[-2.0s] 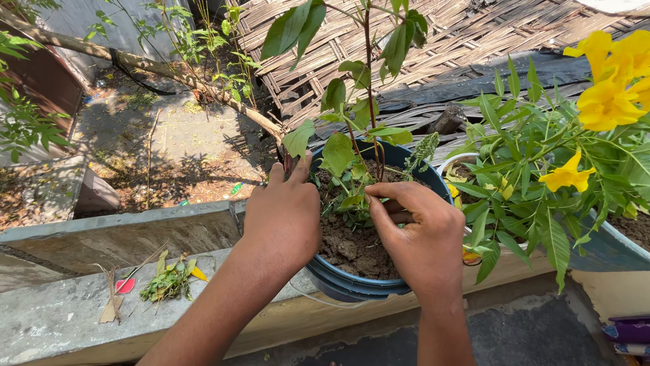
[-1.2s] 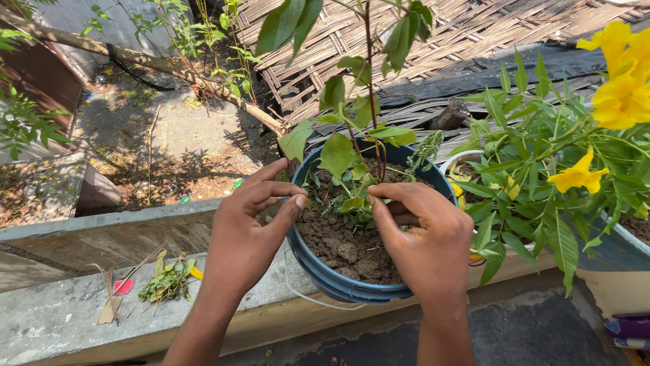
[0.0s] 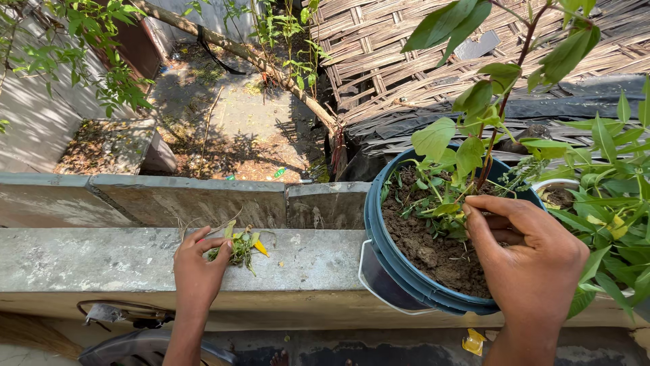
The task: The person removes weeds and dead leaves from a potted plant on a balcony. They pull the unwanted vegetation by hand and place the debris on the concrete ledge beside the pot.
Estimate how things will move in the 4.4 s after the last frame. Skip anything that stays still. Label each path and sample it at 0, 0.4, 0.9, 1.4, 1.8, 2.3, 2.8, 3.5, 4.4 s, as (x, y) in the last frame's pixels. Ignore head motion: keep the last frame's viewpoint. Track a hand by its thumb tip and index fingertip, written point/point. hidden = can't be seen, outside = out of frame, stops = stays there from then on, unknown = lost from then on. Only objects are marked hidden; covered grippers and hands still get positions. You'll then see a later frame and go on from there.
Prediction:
left hand: (228, 245)/(225, 241) (227, 245)/(225, 240) (253, 230)/(254, 221) (362, 232)/(363, 224) (385, 256)/(389, 235) (371, 258)/(388, 233) (373, 260)/(390, 232) outside (413, 287)/(417, 258)
right hand: (475, 211)/(478, 195) (477, 210)/(480, 194) (476, 207)/(482, 191) (479, 209)/(486, 196) (486, 207)/(496, 192) (486, 206)/(498, 201) (502, 213)/(506, 212) (516, 213)/(525, 208) (506, 208)/(510, 211)

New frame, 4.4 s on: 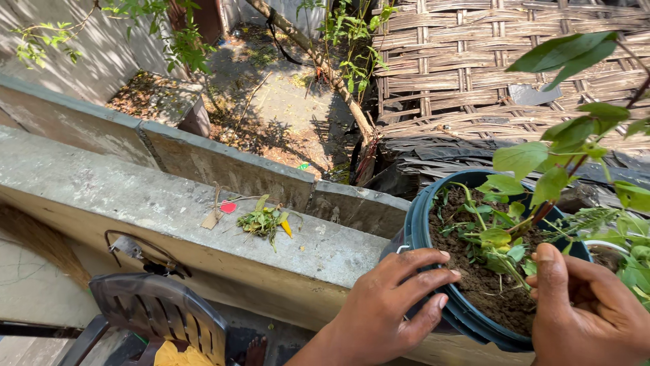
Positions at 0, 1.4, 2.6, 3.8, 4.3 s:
left hand: (441, 303)/(455, 275) (406, 286)/(424, 275) (414, 284)/(431, 276) (413, 278)/(429, 269) (400, 278)/(418, 269)
right hand: (549, 256)/(549, 261) (545, 252)/(549, 268) (581, 292)/(586, 278) (519, 273)/(521, 252) (513, 277)/(505, 247)

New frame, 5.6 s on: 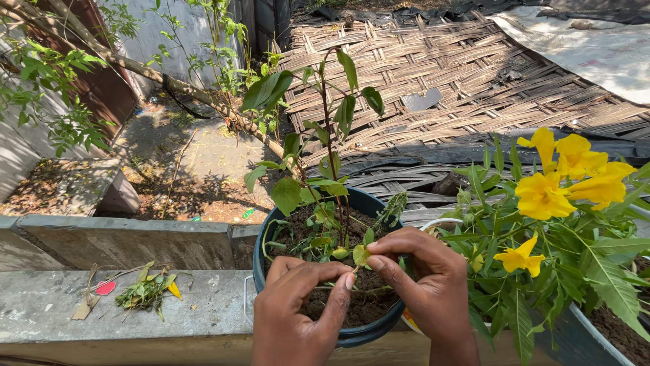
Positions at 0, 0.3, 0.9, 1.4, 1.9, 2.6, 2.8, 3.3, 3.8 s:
small yellow-green leaf: (361, 255) (298, 254) (123, 285) (146, 282) (140, 283) hidden hidden hidden hidden
left hand: (350, 283)/(343, 267) (284, 277)/(281, 271) (121, 303)/(113, 305) (142, 296)/(136, 299) (129, 296)/(113, 296) (247, 312)/(245, 293) (286, 316)/(287, 308) (327, 297)/(327, 283) (351, 273)/(344, 244)
right hand: (375, 261)/(378, 249) (357, 285)/(358, 271) (343, 285)/(344, 267) (348, 285)/(345, 268) (362, 256)/(356, 242) (364, 268)/(359, 249) (369, 270)/(367, 254) (369, 267)/(369, 240) (365, 257)/(367, 229)

